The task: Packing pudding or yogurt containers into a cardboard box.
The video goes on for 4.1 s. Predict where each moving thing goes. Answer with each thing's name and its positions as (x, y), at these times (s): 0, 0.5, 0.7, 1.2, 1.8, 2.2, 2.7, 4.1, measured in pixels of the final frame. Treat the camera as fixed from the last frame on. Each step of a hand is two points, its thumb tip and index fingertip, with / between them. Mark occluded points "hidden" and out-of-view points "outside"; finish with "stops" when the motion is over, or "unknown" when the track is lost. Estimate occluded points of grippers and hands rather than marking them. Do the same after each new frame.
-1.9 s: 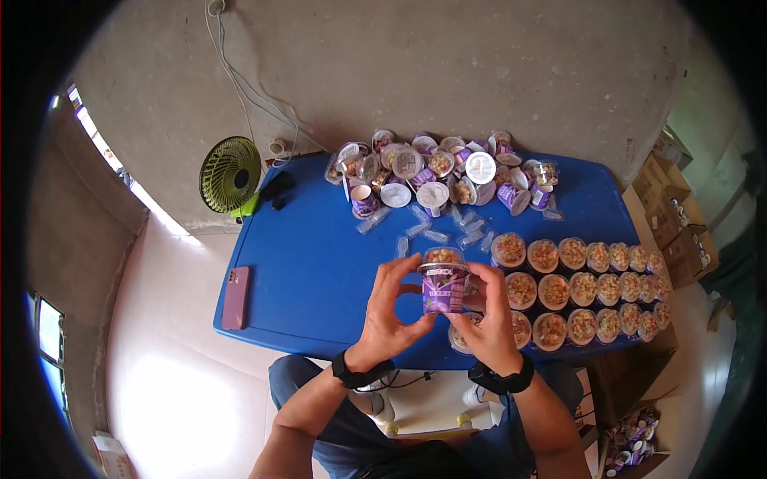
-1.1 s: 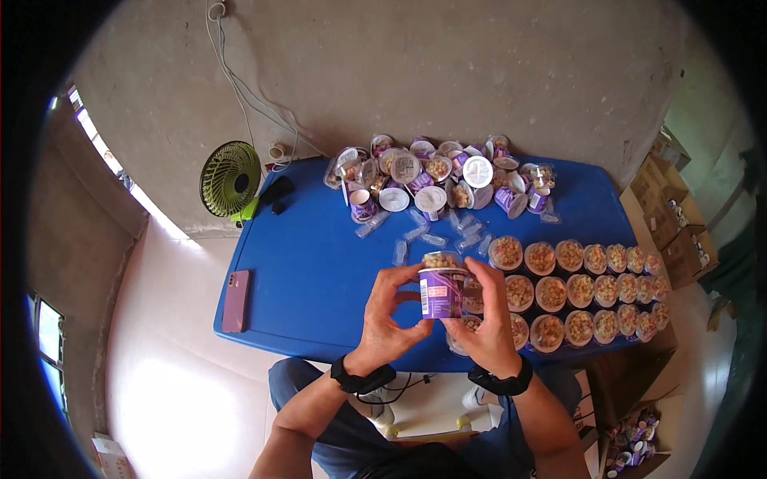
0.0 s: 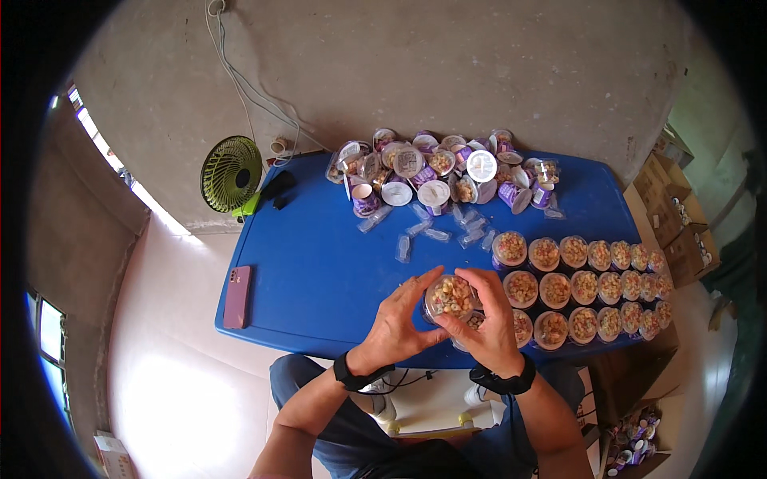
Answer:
purple yogurt cup with clear dome lid: (449, 299) (443, 306) (440, 297) (446, 251) (473, 251) stops
left hand: (444, 327)/(440, 267) (446, 335)/(442, 278) (445, 325)/(437, 273) (452, 272)/(437, 232) (441, 263)/(446, 231) (422, 298)/(425, 285) (439, 310)/(438, 301) (395, 319)/(392, 318)
right hand: (439, 319)/(461, 274) (447, 318)/(462, 272) (458, 309)/(469, 269) (548, 270)/(535, 258) (572, 266)/(550, 265) (571, 267)/(546, 266) (559, 258)/(533, 260) (627, 331)/(642, 307)

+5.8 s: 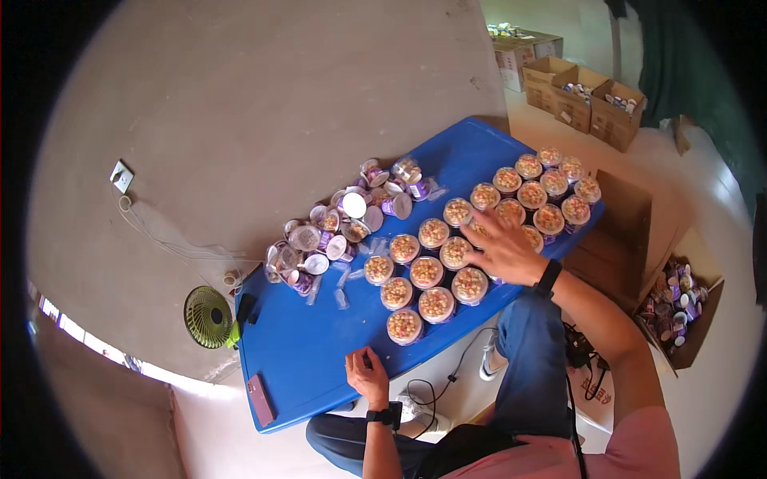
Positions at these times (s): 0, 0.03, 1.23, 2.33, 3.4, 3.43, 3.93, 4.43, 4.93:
white carton with red print: (590, 377) (590, 377) (590, 377) (590, 377) (610, 363) (613, 365) (616, 418) (627, 425) (627, 425)
left hand: (369, 350)/(368, 352) (369, 351)/(368, 352) (369, 351)/(368, 354) (364, 348)/(363, 351) (343, 350)/(351, 355) (347, 349)/(355, 353) (464, 347)/(470, 346) (467, 355)/(471, 356) (577, 306)/(577, 309)
right hand: (470, 257)/(469, 226) (473, 250)/(473, 220) (484, 213)/(480, 193) (572, 292)/(572, 291) (569, 337)/(581, 334) (572, 340)/(584, 336) (600, 383)/(611, 380) (617, 304)/(624, 278) (604, 314)/(605, 311)

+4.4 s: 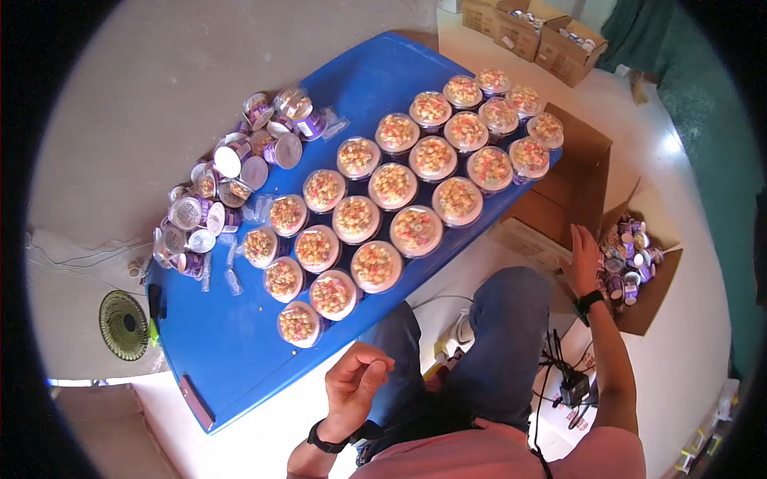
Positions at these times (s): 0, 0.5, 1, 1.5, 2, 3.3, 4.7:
purple yogurt cup with clear dome lid: (300, 323) (300, 323) (300, 323) (300, 323) (300, 323) (300, 323) (470, 284)
open brown cardboard box: (563, 192) (563, 192) (554, 200) (561, 211) (548, 211) (501, 260) (516, 254)
left hand: (380, 365)/(387, 363) (525, 297)/(525, 299) (521, 278)/(523, 280) (524, 270)/(519, 269) (509, 261)/(519, 253) (445, 321)/(449, 319) (473, 298)/(463, 250)
right hand: (563, 257)/(573, 231) (546, 261)/(546, 257) (534, 273)/(536, 269) (610, 230)/(606, 225) (626, 205)/(614, 196) (568, 230)/(555, 221) (466, 286)/(466, 270)

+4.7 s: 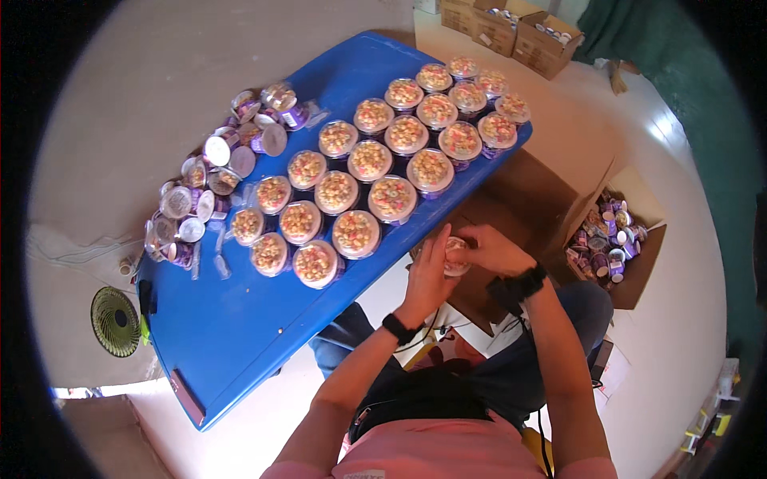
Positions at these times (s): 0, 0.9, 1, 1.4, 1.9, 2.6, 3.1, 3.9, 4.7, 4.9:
purple yogurt cup with clear dome lid: (453, 255) hidden hidden hidden (432, 253) stops
purple yogurt cup with clear dome lid: (318, 263) (318, 263) (318, 263) (318, 263) (318, 263) (408, 296) (453, 247) (495, 264) (449, 266) (449, 266)
purple yogurt cup with clear dome lid: (356, 234) (356, 234) (356, 234) (356, 234) (356, 234) (356, 234) (356, 234) (356, 234) (363, 234) (430, 284)
left hand: (458, 274)/(446, 225) (449, 301)/(441, 295) (449, 300)/(442, 293) (452, 300)/(452, 289) (352, 282)/(324, 261) (420, 296)/(399, 268) (438, 234)/(450, 237) (468, 269)/(469, 270) (388, 253)/(340, 223) (445, 303)/(420, 263)
right hand: (450, 259)/(450, 247) (440, 265)/(443, 263) (439, 264)/(443, 262) (440, 261)/(444, 260) (453, 251)/(455, 249) (447, 237)/(448, 236) (451, 243)/(443, 237) (498, 271)/(498, 261) (471, 244)/(468, 247) (462, 236)/(463, 235)

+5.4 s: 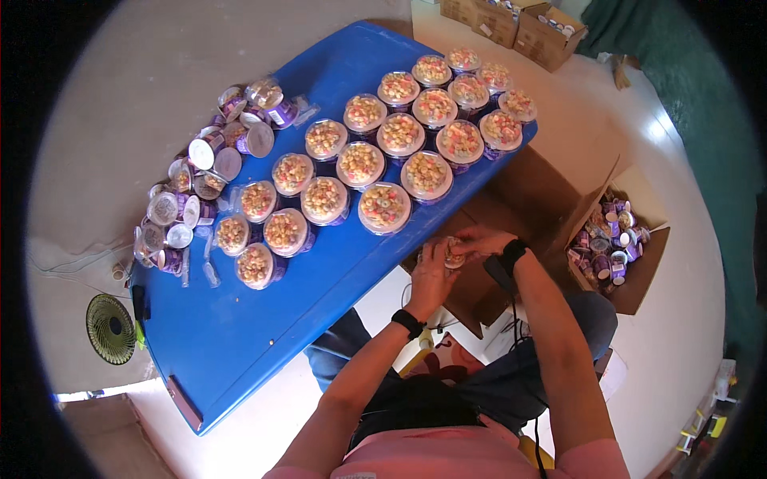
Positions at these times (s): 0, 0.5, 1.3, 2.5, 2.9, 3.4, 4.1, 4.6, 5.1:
purple yogurt cup with clear dome lid: (453, 253) (461, 279) (454, 286) stops
purple yogurt cup with clear dome lid: (383, 207) (383, 207) (383, 207) (447, 242) (472, 272) (470, 299) stops
purple yogurt cup with clear dome lid: (256, 266) (256, 266) (256, 266) (256, 266) (256, 266) (256, 266) (256, 266) (378, 300) (445, 256)
left hand: (459, 271)/(448, 238) (438, 300)/(431, 284) (467, 297)/(469, 275) (432, 250)/(436, 248) (434, 275)/(434, 276) (437, 280)/(436, 279) (298, 270)/(254, 253) (378, 315)/(358, 283) (431, 244)/(440, 248)
right hand: (452, 249)/(448, 247) (460, 283)/(464, 277) (481, 256)/(481, 256) (453, 240)/(446, 239) (476, 286)/(479, 276) (476, 309)/(477, 300) (470, 253)/(467, 243) (466, 250)/(466, 247) (456, 234)/(448, 238)

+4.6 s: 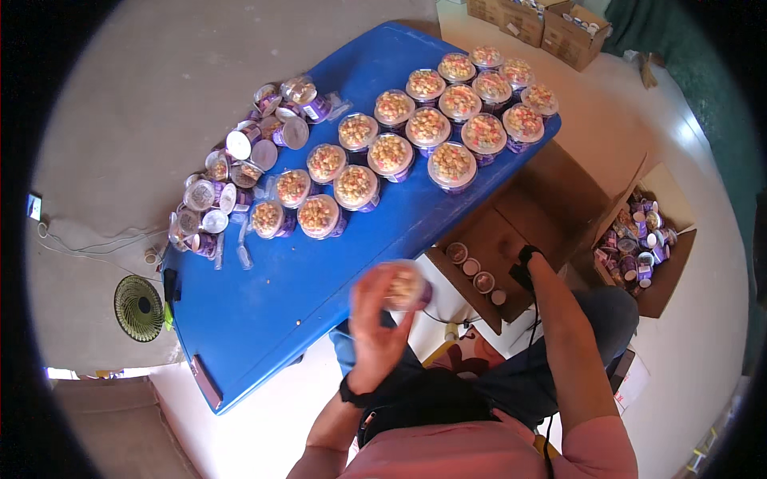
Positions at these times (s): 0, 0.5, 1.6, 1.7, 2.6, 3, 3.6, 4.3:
purple yogurt cup with clear dome lid: (405, 287) (475, 250) hidden hidden (478, 238) hidden hidden hidden
purple yogurt cup with clear dome lid: (320, 217) (320, 217) (320, 217) (320, 217) (382, 247) (467, 247) (491, 251) (474, 276)
left hand: (403, 300)/(385, 267) (461, 238)/(470, 243) (480, 291)/(478, 282) (483, 294)/(481, 283) (391, 270)/(362, 236) (479, 262)/(472, 233) (460, 271)/(454, 252) (454, 282)/(448, 267)
right hand: (497, 247)/(497, 245) (485, 228)/(478, 233) (492, 262)/(493, 260) (495, 260)/(496, 258) (503, 233)/(502, 235) (481, 225)/(480, 235) (492, 249)/(496, 245) (482, 276)/(481, 272)

